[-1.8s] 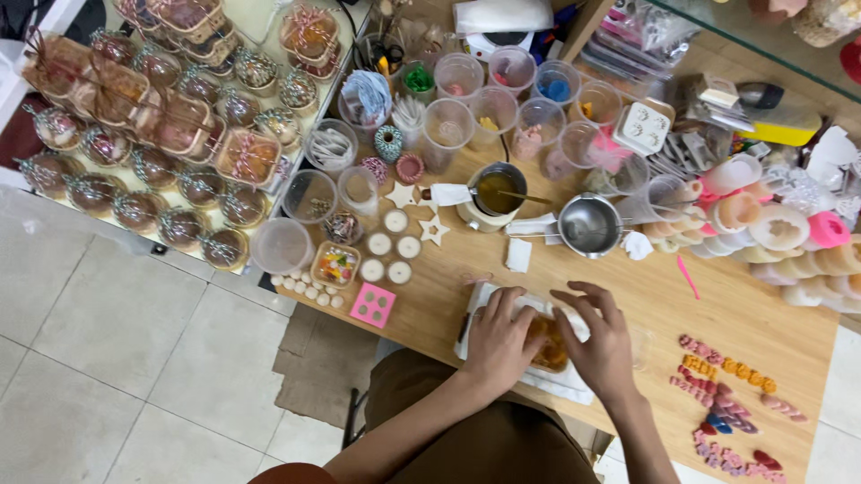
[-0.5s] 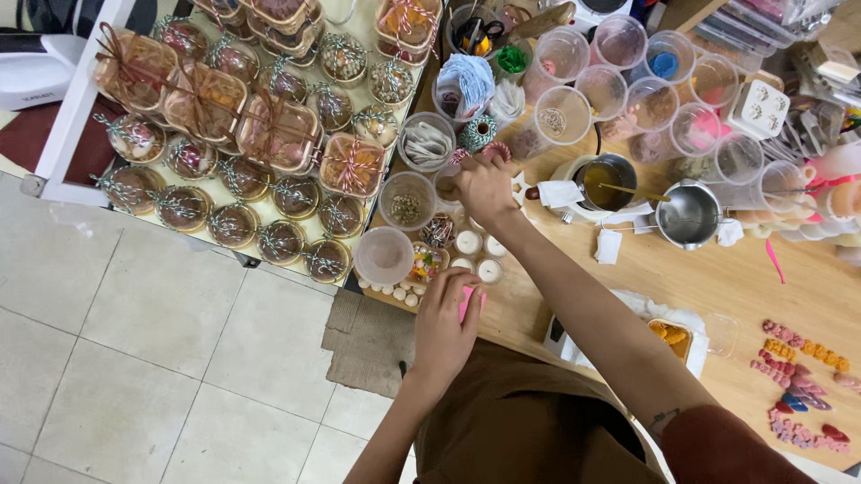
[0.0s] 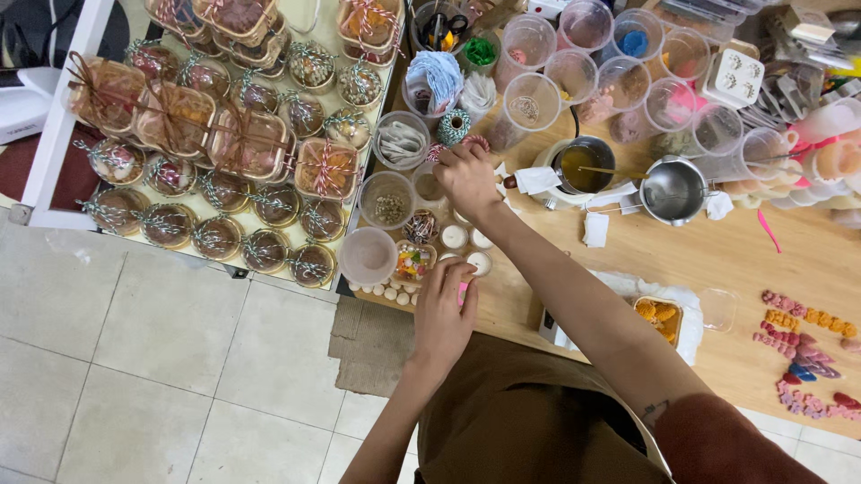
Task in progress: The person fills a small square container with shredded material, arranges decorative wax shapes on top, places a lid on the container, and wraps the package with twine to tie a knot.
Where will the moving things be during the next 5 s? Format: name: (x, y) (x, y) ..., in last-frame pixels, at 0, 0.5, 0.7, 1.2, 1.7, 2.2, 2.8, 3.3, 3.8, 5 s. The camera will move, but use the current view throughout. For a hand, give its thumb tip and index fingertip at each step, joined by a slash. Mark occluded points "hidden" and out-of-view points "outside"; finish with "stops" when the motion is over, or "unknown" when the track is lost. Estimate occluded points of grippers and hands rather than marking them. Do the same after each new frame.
small round brown tag: hidden (644, 237) (658, 296) (615, 319) (611, 325) (618, 330) (619, 310) stops
left hand: (473, 286)/(468, 270) (548, 292)/(547, 274) (590, 305)/(589, 283) (596, 312)/(591, 290) (596, 315)/(590, 293) (594, 318)/(591, 295) (585, 253)/(583, 237) outside (549, 68)/(552, 55) (537, 266)/(530, 264)
right hand: (442, 178)/(442, 174) (661, 239)/(654, 225) (684, 297)/(682, 289) (635, 320)/(629, 312) (633, 327)/(630, 320) (637, 331)/(634, 319) (662, 288)/(660, 278) (625, 189)/(615, 187) (575, 195)/(574, 190) (702, 277)/(701, 267)

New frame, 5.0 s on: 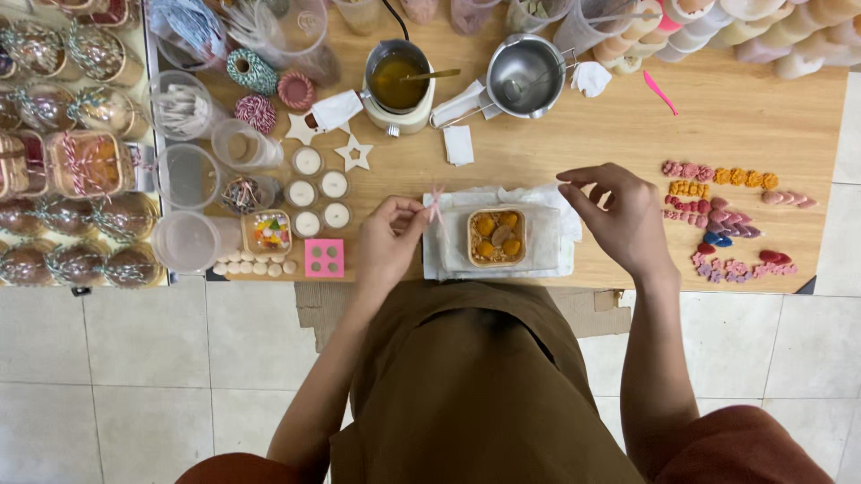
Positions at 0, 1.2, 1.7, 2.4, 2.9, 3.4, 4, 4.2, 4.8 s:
clear square plastic lid: (625, 200) (625, 200) (625, 200) (625, 200) (625, 200) (608, 192) (527, 243) (493, 239) (486, 239)
small pink ribbon bow: (436, 204) (476, 234) (489, 241) stops
left hand: (425, 215)/(420, 214) (473, 254)/(464, 257) (482, 256)/(470, 261) (481, 252)/(465, 254) (491, 283)/(456, 198) (484, 279)/(470, 188) (488, 276)/(462, 186) (479, 283)/(459, 190) (467, 252)/(465, 214)
right hand: (564, 189)/(564, 178) (566, 208)/(564, 198) (568, 213)/(566, 203) (570, 208)/(568, 198) (612, 241)/(611, 173) (596, 215)/(606, 171) (518, 272)/(543, 239) (496, 280)/(520, 221) (484, 270)/(489, 208)

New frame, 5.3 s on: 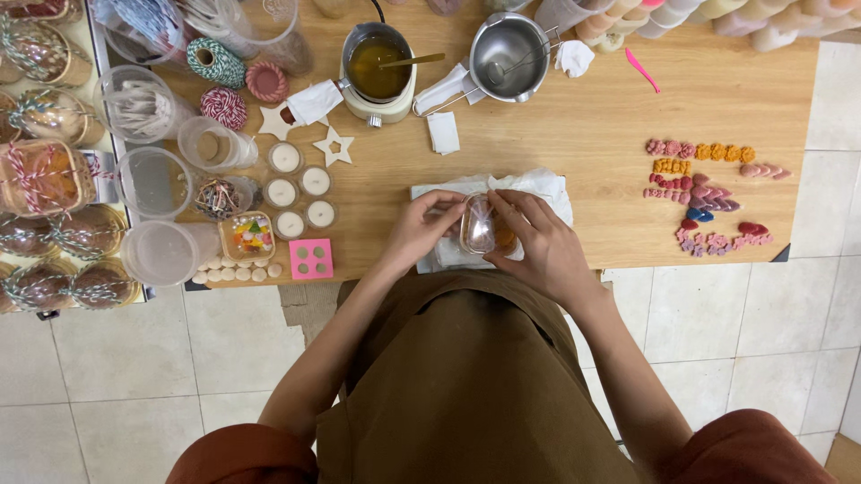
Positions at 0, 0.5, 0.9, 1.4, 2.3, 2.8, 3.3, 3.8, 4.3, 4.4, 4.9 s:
small square container with orange wax shapes: (490, 225) (496, 224) (501, 233) (501, 239) (448, 190) stops
clear square plastic lid: (486, 223) (494, 225) (503, 233) (499, 240) (466, 190) stops
clear plastic cup: (268, 21) (268, 21) (268, 21) (268, 21) (268, 21) (268, 21) outside outside outside outside outside
left hand: (462, 209)/(465, 201) (474, 194)/(471, 197) (467, 236)/(461, 203) (475, 265)/(465, 232) (290, 184)/(290, 168) (219, 127)/(227, 121) (252, 31)/outside (268, 19)/outside (261, 5)/outside (262, 4)/outside outside
right hand: (491, 257)/(490, 190) (497, 257)/(497, 190) (515, 271)/(521, 188) (518, 277)/(519, 207) outside outside (329, 43)/(336, 41) (327, 38)/(335, 34) outside outside outside

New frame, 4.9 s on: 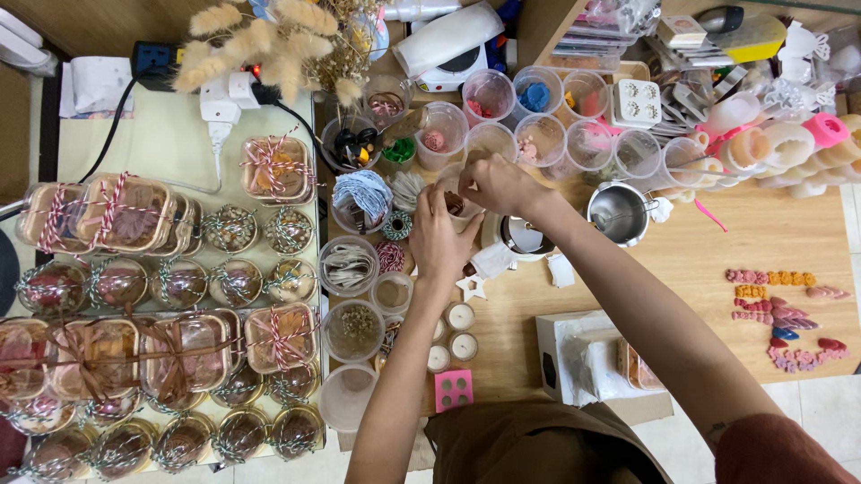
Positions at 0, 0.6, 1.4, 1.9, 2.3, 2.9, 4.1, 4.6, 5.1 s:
long brown twine: hidden hidden (454, 201) (462, 187) (508, 163) (695, 198) outside (855, 432) outside
clear plastic cup: (460, 196) (457, 187) (458, 192) (461, 189) (461, 180) (459, 179) (629, 298) stops
left hand: (481, 216)/(442, 182) (480, 212)/(438, 175) (478, 214)/(435, 182) (486, 204)/(456, 168) (472, 191)/(468, 174) (458, 176)/(450, 171) (736, 375)/(725, 396) outside (676, 404)/(683, 404)
right hand: (465, 196)/(460, 194) (457, 206)/(452, 201) (466, 189)/(458, 177) (470, 180)/(457, 163) (552, 142)/(561, 131) outside outside unknown

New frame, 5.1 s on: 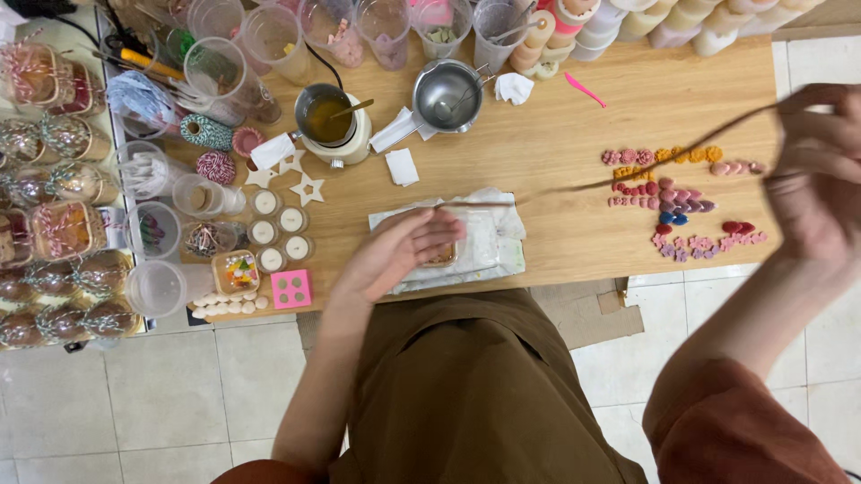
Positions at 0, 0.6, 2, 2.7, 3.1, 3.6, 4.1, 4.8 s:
small square container with orange wax shapes: (436, 250) (436, 250) (436, 250) (436, 250) (436, 250) (436, 250) (436, 250) (451, 226)
clear square plastic lid: (436, 250) (436, 250) (436, 250) (436, 250) (436, 250) (436, 250) (436, 250) (451, 225)
long brown twine: (659, 164) (502, 102) (552, 74) (471, 204) (473, 221) (466, 253) (458, 242) (461, 222)
left hand: (423, 211)/(450, 214) (467, 197)/(495, 203) (445, 235)/(468, 250) (264, 247)/(271, 247) (313, 291)/(315, 293) (355, 308)/(349, 307) (449, 245)/(450, 254) (450, 211)/(426, 179)
right hand: (847, 86)/outside (570, 69)/(568, 82) (654, 41)/(640, 48) (591, 152)/(583, 121) (564, 178)/(557, 158) (526, 225)/(515, 204) (472, 249)/(467, 234) (478, 221)/(483, 202)

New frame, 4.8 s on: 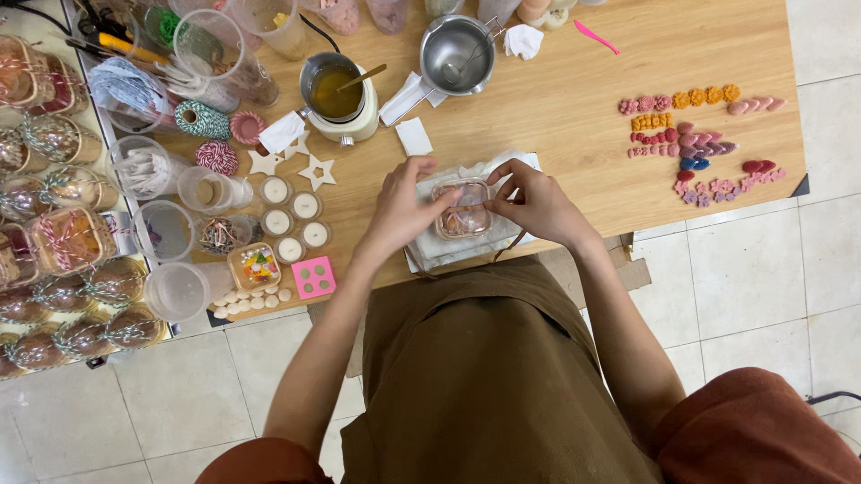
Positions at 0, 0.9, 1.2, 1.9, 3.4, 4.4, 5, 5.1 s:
small square container with orange wax shapes: (463, 211) (451, 210) (450, 218) (445, 177) (387, 154) (399, 199) (414, 213) (421, 214)
clear square plastic lid: (463, 210) (451, 207) (450, 216) (445, 177) (385, 152) (397, 197) (412, 212) (420, 213)
small pink ribbon bow: hidden hidden hidden (445, 192) (393, 167) (402, 210) (415, 225) (423, 226)
long brown twine: (471, 206) (459, 213) (462, 216) (446, 170) (402, 161) (413, 189) (426, 202) (433, 201)
left hand: (458, 196)/(430, 165) (451, 217)/(435, 189) (448, 221)/(449, 193) (438, 181)/(436, 157) (392, 158)/(379, 142) (404, 197)/(398, 183) (421, 211)/(412, 194) (428, 212)/(418, 193)
right hand: (489, 204)/(492, 184) (484, 210)/(478, 191) (494, 212)/(490, 198) (458, 184)/(454, 168) (442, 212)/(436, 199) (443, 209)/(434, 216) (474, 174)/(451, 209) (461, 206)/(454, 205)

